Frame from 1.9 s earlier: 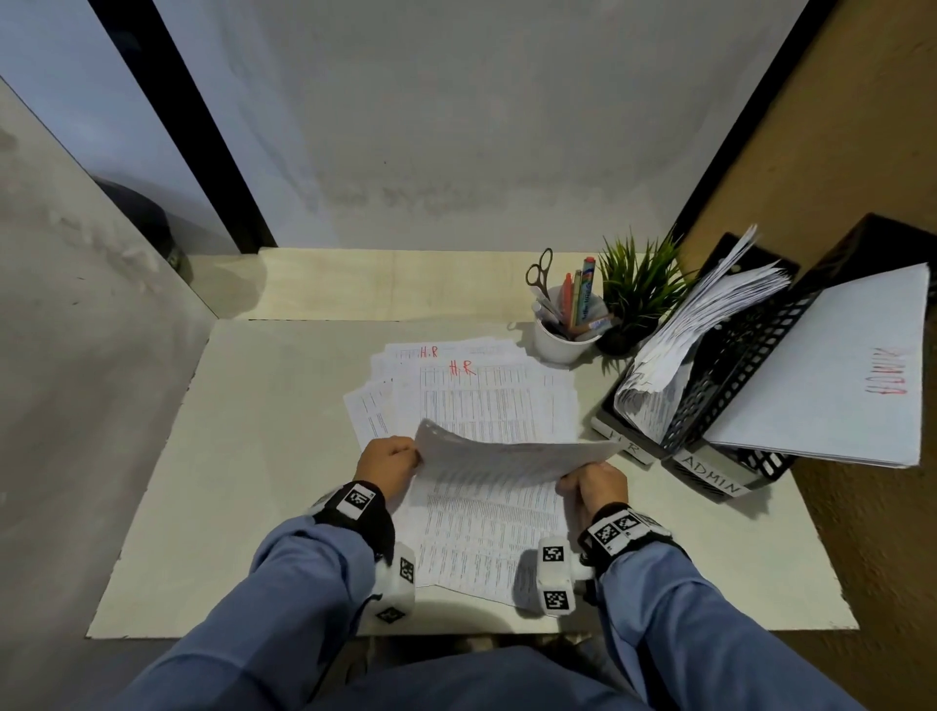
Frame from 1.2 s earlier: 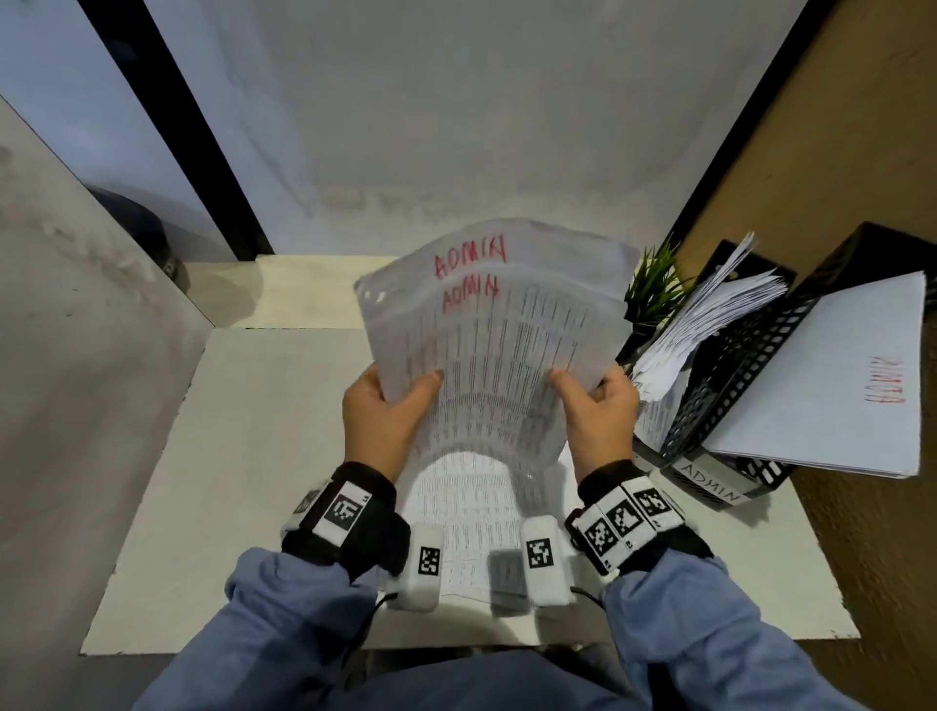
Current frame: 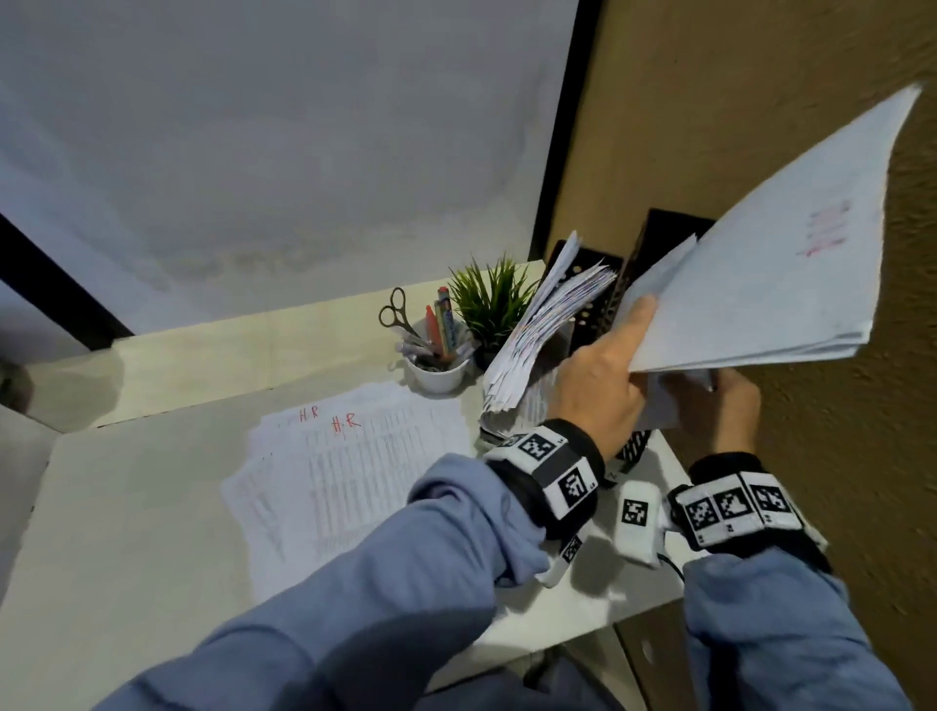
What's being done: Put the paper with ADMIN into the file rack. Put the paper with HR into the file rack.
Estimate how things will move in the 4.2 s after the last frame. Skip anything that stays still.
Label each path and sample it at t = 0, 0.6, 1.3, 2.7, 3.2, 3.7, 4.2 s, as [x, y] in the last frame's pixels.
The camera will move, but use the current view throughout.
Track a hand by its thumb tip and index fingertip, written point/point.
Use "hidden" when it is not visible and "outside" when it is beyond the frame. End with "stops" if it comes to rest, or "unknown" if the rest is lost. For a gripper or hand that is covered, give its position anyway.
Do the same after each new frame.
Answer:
printed sheets marked ADMIN: [776, 279] [677, 313] [666, 342] stops
printed sheets marked HR: [373, 484] [373, 484] [373, 484] [360, 565] [391, 571] [387, 559] [389, 520]
left hand: [614, 371]/[645, 288] [612, 409]/[617, 363] [428, 489]/[435, 492] [277, 568]/[289, 552] [317, 543]/[323, 526] [320, 553]/[320, 548] [360, 511]/[362, 500]
right hand: [667, 372]/[671, 364] [712, 337]/[719, 346] [569, 374]/[551, 348] [449, 526]/[439, 505] [477, 527]/[474, 529] [477, 528]/[476, 508] [469, 525]/[471, 508]

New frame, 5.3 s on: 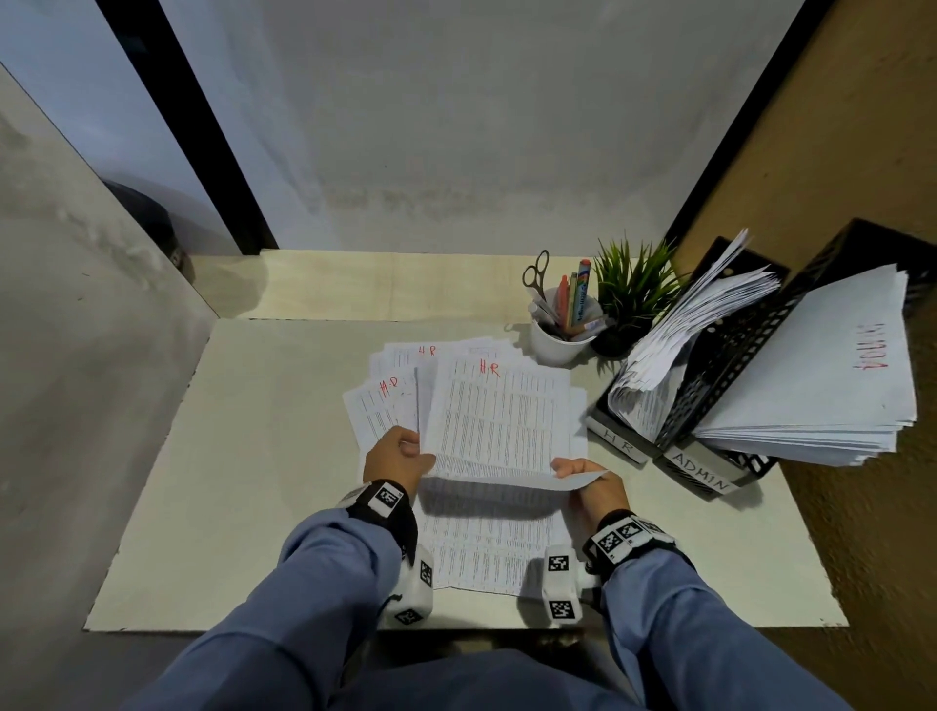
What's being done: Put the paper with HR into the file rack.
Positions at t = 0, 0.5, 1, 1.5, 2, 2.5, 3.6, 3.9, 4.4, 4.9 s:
printed sheets marked HR: [498, 491] [502, 482] [498, 462] [501, 478] [492, 484] [492, 402] [668, 243] [724, 266] [713, 289] [690, 312]
left hand: [430, 461]/[421, 446] [426, 437]/[433, 436] [425, 444]/[421, 436] [394, 423]/[403, 415] [402, 441]/[413, 436] [439, 390]/[433, 379] [598, 213]/[607, 211] [685, 229]/[692, 225] [674, 327]/[677, 317] [439, 421]/[435, 412]
right hand: [559, 489]/[560, 478] [557, 467]/[551, 457] [572, 467]/[578, 439] [592, 472]/[596, 465] [567, 462]/[570, 453] [544, 394]/[549, 380] [675, 349]/[679, 344] [713, 340]/[714, 328] [683, 318]/[703, 308] [642, 411]/[620, 436]

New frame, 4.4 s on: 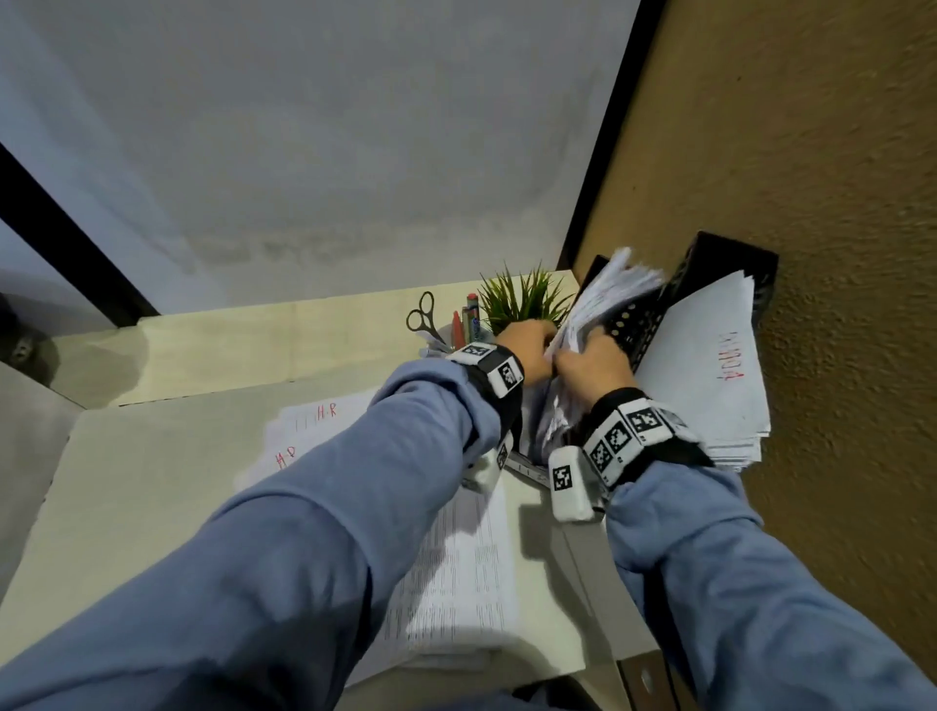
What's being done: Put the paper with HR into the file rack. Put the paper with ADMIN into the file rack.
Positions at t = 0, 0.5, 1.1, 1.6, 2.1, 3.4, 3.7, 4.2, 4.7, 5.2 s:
printed sheets marked HR: [586, 315] [569, 340] hidden hidden hidden hidden hidden hidden hidden hidden
printed sheets marked ADMIN: [454, 557] [454, 557] [391, 533] [400, 520] [408, 545] [400, 557] [396, 567] [391, 561] [374, 534] [374, 462]
left hand: [554, 359]/[559, 346] [338, 492]/[334, 481] [334, 544]/[324, 556] [297, 517]/[282, 531] [267, 523]/[256, 495] [289, 522]/[264, 522] [288, 521]/[290, 510] [294, 531]/[310, 521] [269, 474]/[305, 483] [328, 484]/[324, 474]
right hand: [562, 348]/[583, 334] [540, 448]/[523, 476] [462, 518]/[474, 500] [496, 502]/[486, 489] [491, 542]/[484, 527] [463, 522]/[461, 512] [465, 533]/[456, 517] [461, 541]/[460, 522] [446, 518]/[440, 494] [434, 493]/[433, 484]

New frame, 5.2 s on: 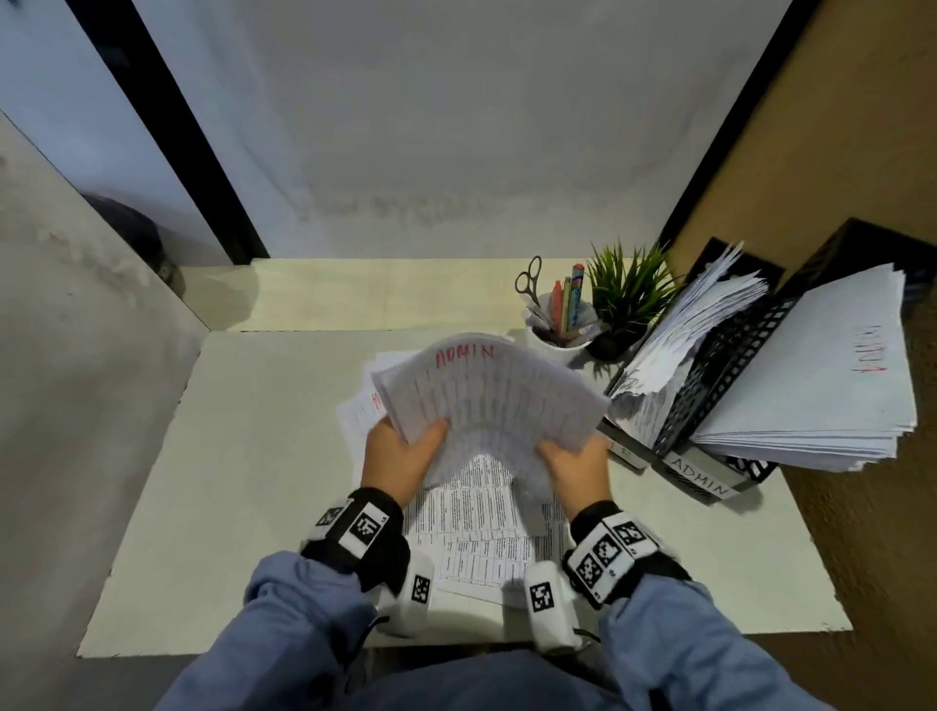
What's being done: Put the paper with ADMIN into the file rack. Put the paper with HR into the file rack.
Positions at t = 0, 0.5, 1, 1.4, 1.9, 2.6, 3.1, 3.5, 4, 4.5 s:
printed sheets marked ADMIN: [488, 403] [637, 293] outside [861, 326] [796, 352] [819, 371] stops
printed sheets marked HR: [476, 520] [476, 520] [476, 520] [476, 520] [476, 520] [476, 520] [476, 499] [478, 528] [494, 499] [474, 524]
left hand: [443, 417]/[439, 407] [603, 333]/[558, 375] [796, 372]/[848, 301] [760, 393]/[808, 334] [781, 426]/[778, 352] [416, 471]/[383, 460] [397, 499]/[422, 500] [406, 466]/[392, 452] [425, 485]/[433, 471] [370, 458]/[337, 458]
right hand: [537, 441]/[542, 431] [818, 355]/[866, 325] [811, 403]/[826, 401] [909, 359]/[926, 338] [833, 402]/[907, 347] [538, 491]/[529, 475] [528, 482]/[535, 456] [544, 509]/[531, 503] [559, 476]/[552, 468] [542, 501]/[534, 490]

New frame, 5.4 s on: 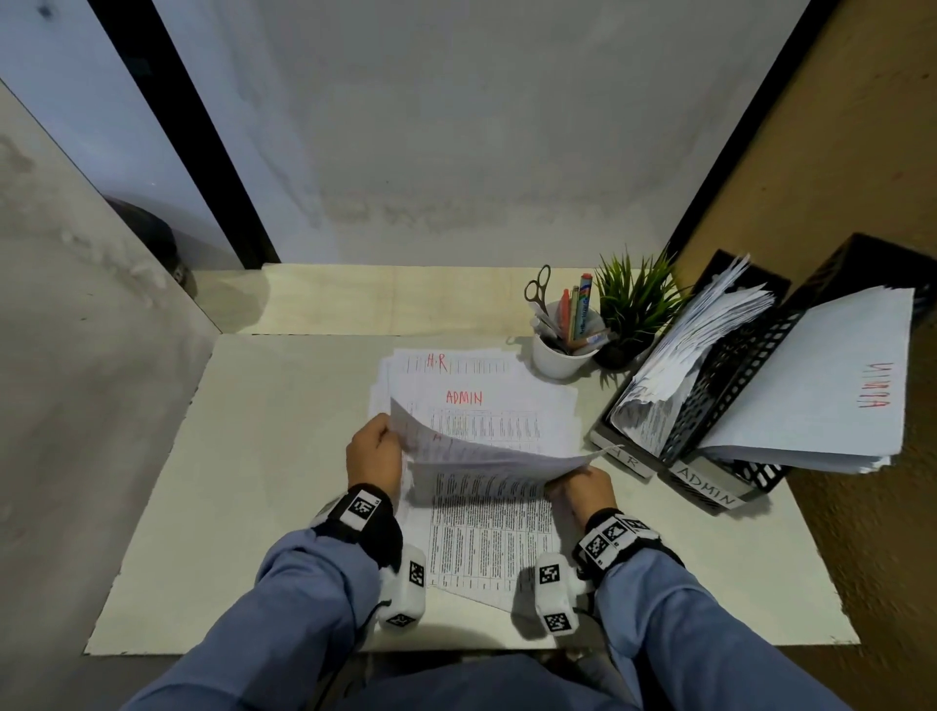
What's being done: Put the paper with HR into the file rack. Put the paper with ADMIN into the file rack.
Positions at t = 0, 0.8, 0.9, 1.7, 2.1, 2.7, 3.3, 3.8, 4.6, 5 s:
printed sheets marked HR: [486, 498] [487, 398] [493, 418] [641, 250] [736, 297] [716, 314] [690, 324] hidden hidden hidden
printed sheets marked ADMIN: [483, 418] [483, 418] [483, 418] [483, 418] [483, 418] [483, 418] [483, 418] [490, 487] [485, 514] [484, 515]
left hand: [388, 447]/[403, 445] [444, 397]/[441, 394] [448, 445]/[445, 440] [572, 245]/[575, 249] [679, 271]/[689, 268] [661, 356]/[671, 332] [443, 429]/[438, 420] [435, 474]/[424, 463] [418, 464]/[397, 456] [400, 458]/[412, 452]
right hand: [556, 486]/[551, 477] [536, 419]/[533, 415] [525, 461]/[522, 447] [681, 360]/[682, 357] [719, 336]/[712, 328] [668, 356]/[687, 330] [630, 450]/[620, 464] [553, 489]/[555, 477] [563, 503]/[550, 492] [548, 496]/[543, 487]

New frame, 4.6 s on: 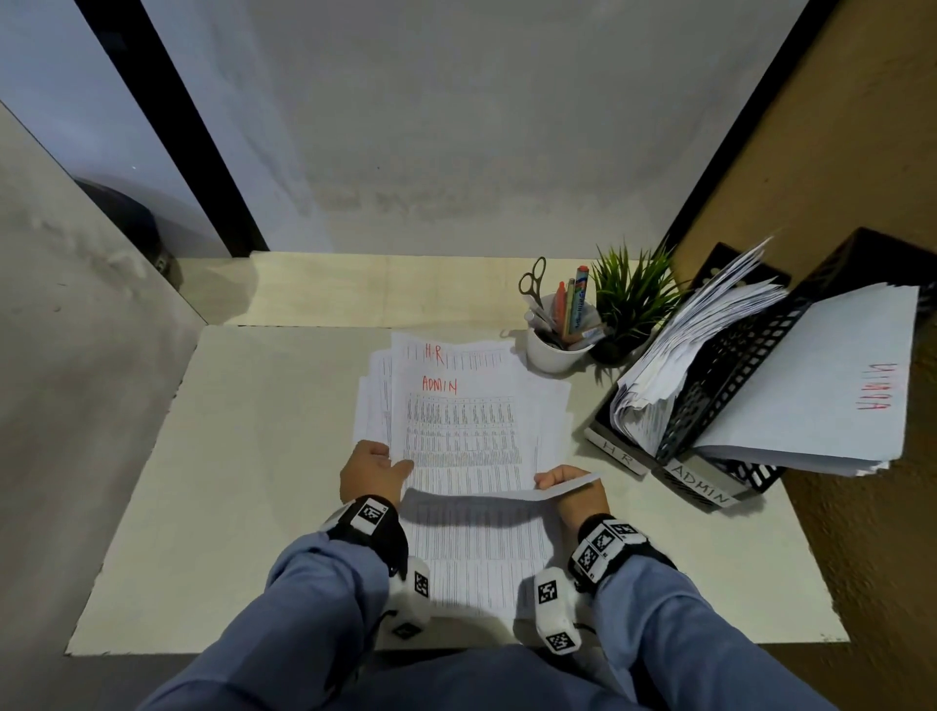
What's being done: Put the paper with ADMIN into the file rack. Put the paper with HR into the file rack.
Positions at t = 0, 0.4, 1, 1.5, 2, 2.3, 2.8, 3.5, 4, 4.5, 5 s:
printed sheets marked ADMIN: [476, 513] [476, 514] [490, 450] [510, 404] [918, 268] outside outside [827, 381] stops
printed sheet marked HR: [454, 356] [454, 356] [454, 356] [454, 356] [454, 356] [454, 356] [454, 356] [454, 356] [454, 356] [488, 456] [474, 495]
left hand: [409, 461]/[388, 452] [390, 456]/[403, 449] [439, 425]/[439, 423] [455, 425]/[454, 422] [703, 321]/[706, 373] [833, 358]/[889, 293] [777, 405]/[823, 347] [695, 463]/[705, 444] [412, 471]/[380, 455] [394, 497]/[424, 498] [400, 465]/[408, 467]
right hand: [556, 501]/[543, 490] [541, 493]/[536, 485] [536, 461]/[538, 434] [544, 438]/[540, 419] [888, 387]/outside [822, 432]/[829, 426] [912, 389]/[910, 400] [914, 372]/outside [545, 489]/[546, 478] [530, 468]/[561, 439] [524, 469]/[540, 458]

